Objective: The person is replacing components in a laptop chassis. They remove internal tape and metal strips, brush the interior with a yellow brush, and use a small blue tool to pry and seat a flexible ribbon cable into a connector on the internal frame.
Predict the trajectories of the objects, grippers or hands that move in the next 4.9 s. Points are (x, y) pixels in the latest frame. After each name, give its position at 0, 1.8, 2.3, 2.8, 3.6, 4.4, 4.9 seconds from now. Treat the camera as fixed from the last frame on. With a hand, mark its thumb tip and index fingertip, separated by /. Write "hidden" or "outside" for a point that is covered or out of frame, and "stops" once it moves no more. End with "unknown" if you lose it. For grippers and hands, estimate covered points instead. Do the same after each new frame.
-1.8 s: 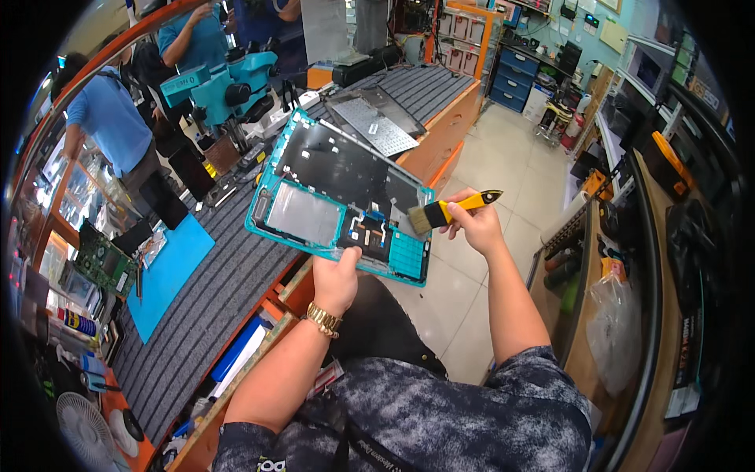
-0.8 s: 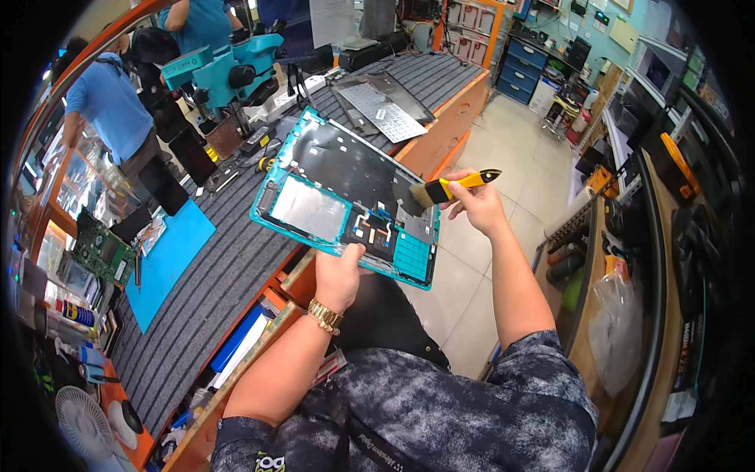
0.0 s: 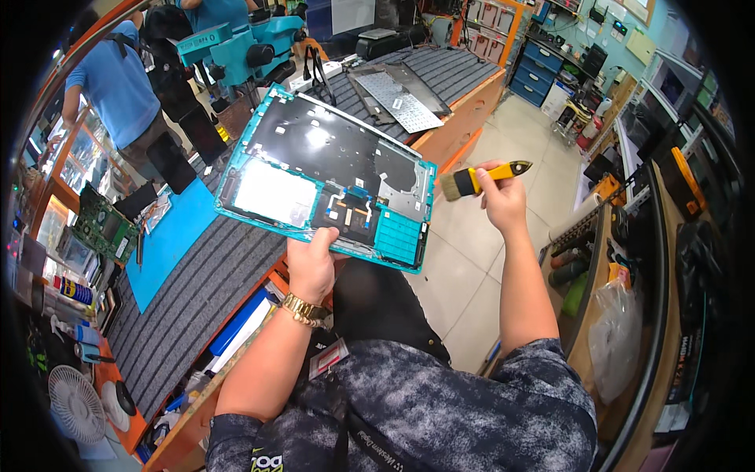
teal laptop chassis: (330, 177) (223, 254) (206, 260) (203, 261) (188, 306) (199, 302) (199, 299)
yellow-handled brush: (484, 177) (330, 206) (312, 212) (306, 209) (218, 160) (292, 175) (308, 176)
left hand: (331, 228)/(333, 207) (221, 305)/(217, 281) (200, 315)/(193, 288) (198, 316)/(191, 289) (187, 348)/(184, 329) (198, 336)/(207, 319) (194, 379)/(204, 372)
right hand: (477, 171)/(474, 175) (316, 237)/(319, 234) (299, 241)/(299, 235) (291, 238)/(295, 234) (218, 172)/(224, 167) (286, 181)/(273, 166) (290, 325)/(284, 319)

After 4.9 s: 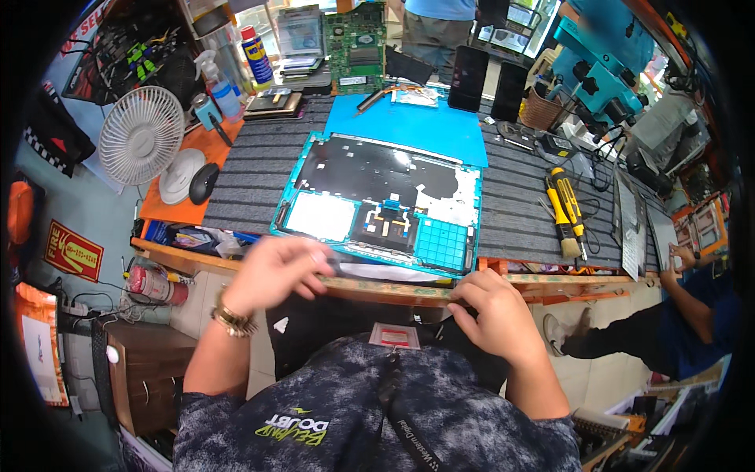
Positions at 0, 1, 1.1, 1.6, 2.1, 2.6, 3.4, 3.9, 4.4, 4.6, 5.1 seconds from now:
orange wooden drawer: (324, 283) (337, 285) (335, 285) (344, 329) (334, 323) (328, 334) (309, 338) stops
left hand: (318, 254)/(327, 254) (177, 164)/(173, 159) (173, 160)/(172, 156) (254, 233)/(247, 227) (333, 305)/(338, 286) (338, 305)/(345, 287) (344, 290)/(354, 271) (349, 282)/(353, 258) (364, 275)/(365, 251) stops
right hand: (456, 309)/(459, 301) (343, 320)/(356, 275) (338, 321)/(356, 277) (349, 352)/(351, 328) (361, 339)/(363, 326) (360, 354)/(362, 341) (377, 353)/(375, 329) (381, 368)/(377, 326) (428, 317)/(431, 295) (420, 311)/(425, 291) (425, 296)/(420, 274)

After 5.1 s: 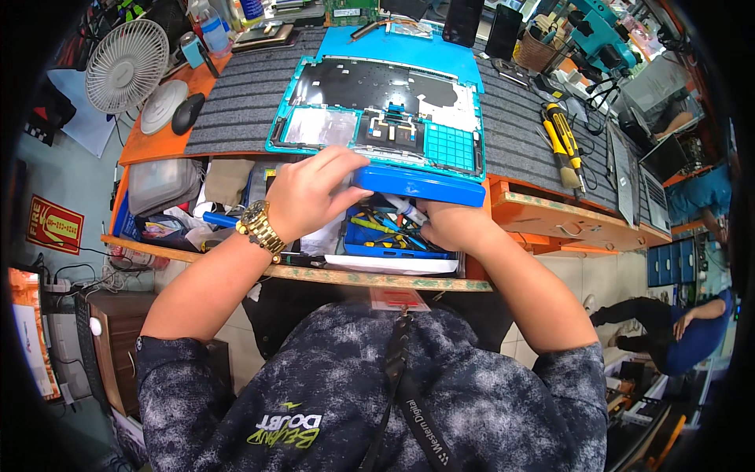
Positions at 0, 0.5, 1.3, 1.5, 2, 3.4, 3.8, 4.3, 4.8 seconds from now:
blue and black utility knife: hidden hidden (428, 224) (499, 134) (517, 46) (499, 64) (516, 65) (520, 74) (511, 60)
left hand: (362, 192)/(362, 162) (353, 194)/(355, 167) (330, 200)/(330, 170) (310, 156)/(312, 140) (251, 66)/(251, 64) (402, 112)/(410, 100) (419, 115)/(424, 104) (426, 114)/(428, 103) (409, 105)/(413, 96)
right hand: (422, 223)/(416, 201) (404, 211)/(406, 207) (462, 245)/(453, 227) (511, 169)/(500, 154) (510, 53)/(512, 53) (494, 68)/(492, 82) (515, 70)/(502, 82) (522, 69)/(507, 96) (511, 67)/(499, 79)

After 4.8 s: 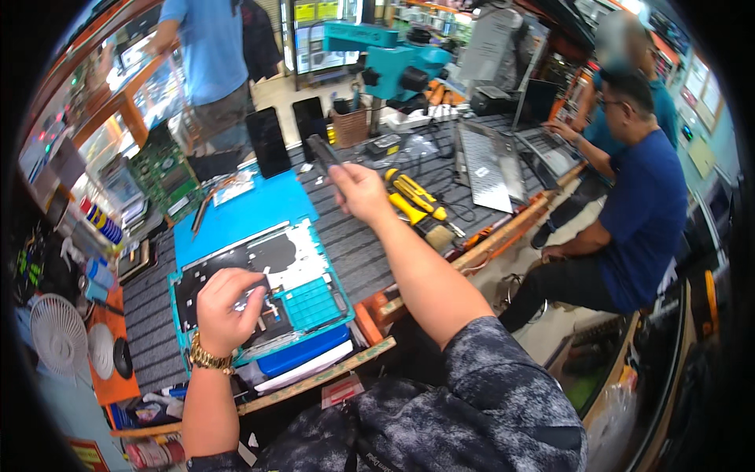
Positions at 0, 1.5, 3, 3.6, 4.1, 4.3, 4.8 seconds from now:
blue and black utility knife: (327, 159) (552, 198) (560, 227) (563, 211) (566, 209) (539, 199) (371, 207)
left hand: (259, 290)/(256, 281) (233, 273)/(234, 266) (289, 343)/(289, 327) (444, 447)/(436, 427) (279, 391)/(270, 379) (234, 319)/(225, 300) (243, 249)/(242, 239)
right hand: (329, 168)/(328, 185) (542, 211)/(539, 207) (549, 213)/(556, 217) (557, 194)/(562, 197) (552, 204)/(553, 216) (526, 206)/(524, 210) (366, 219)/(356, 215)

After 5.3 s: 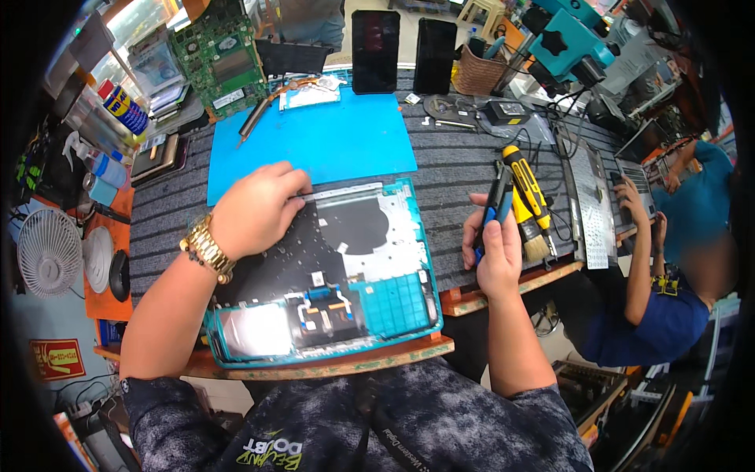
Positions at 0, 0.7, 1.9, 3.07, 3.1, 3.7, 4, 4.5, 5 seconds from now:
teal laptop chassis: (321, 274) (327, 291) (350, 288) (337, 293) stops
blue and black utility knife: (494, 210) (452, 222) (458, 233) (443, 229) (441, 231) (423, 231) stops
left hand: (296, 203)/(301, 192) (345, 208)/(350, 194) (366, 209)/(369, 196) (377, 206)/(377, 196) stops
right hand: (490, 220)/(474, 194) (446, 234)/(437, 197) (453, 244)/(448, 210) (445, 245)/(436, 204) (442, 247)/(432, 206) (423, 243)/(414, 214) stops

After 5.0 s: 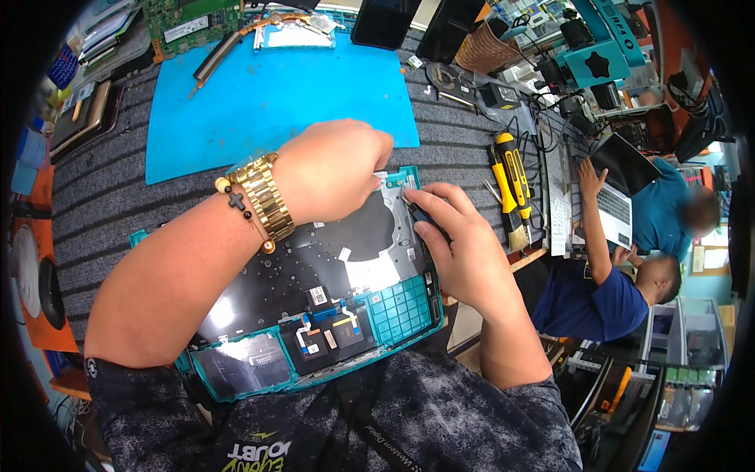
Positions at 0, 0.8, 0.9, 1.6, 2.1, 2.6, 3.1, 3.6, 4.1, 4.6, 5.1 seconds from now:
blue and black utility knife: (420, 215) (423, 217) (422, 216) (423, 215) (422, 214) (439, 200) (441, 191) (431, 195) (426, 211) (422, 210) (417, 207)
right hand: (420, 225)/(411, 194) (417, 222)/(411, 192) (418, 223)/(412, 193) (415, 220)/(412, 190) (413, 218)/(411, 189) (431, 208)/(418, 182) (445, 200)/(425, 180) (432, 200)/(420, 185) (425, 219)/(415, 190) (419, 218)/(413, 191) (415, 214)/(409, 188)

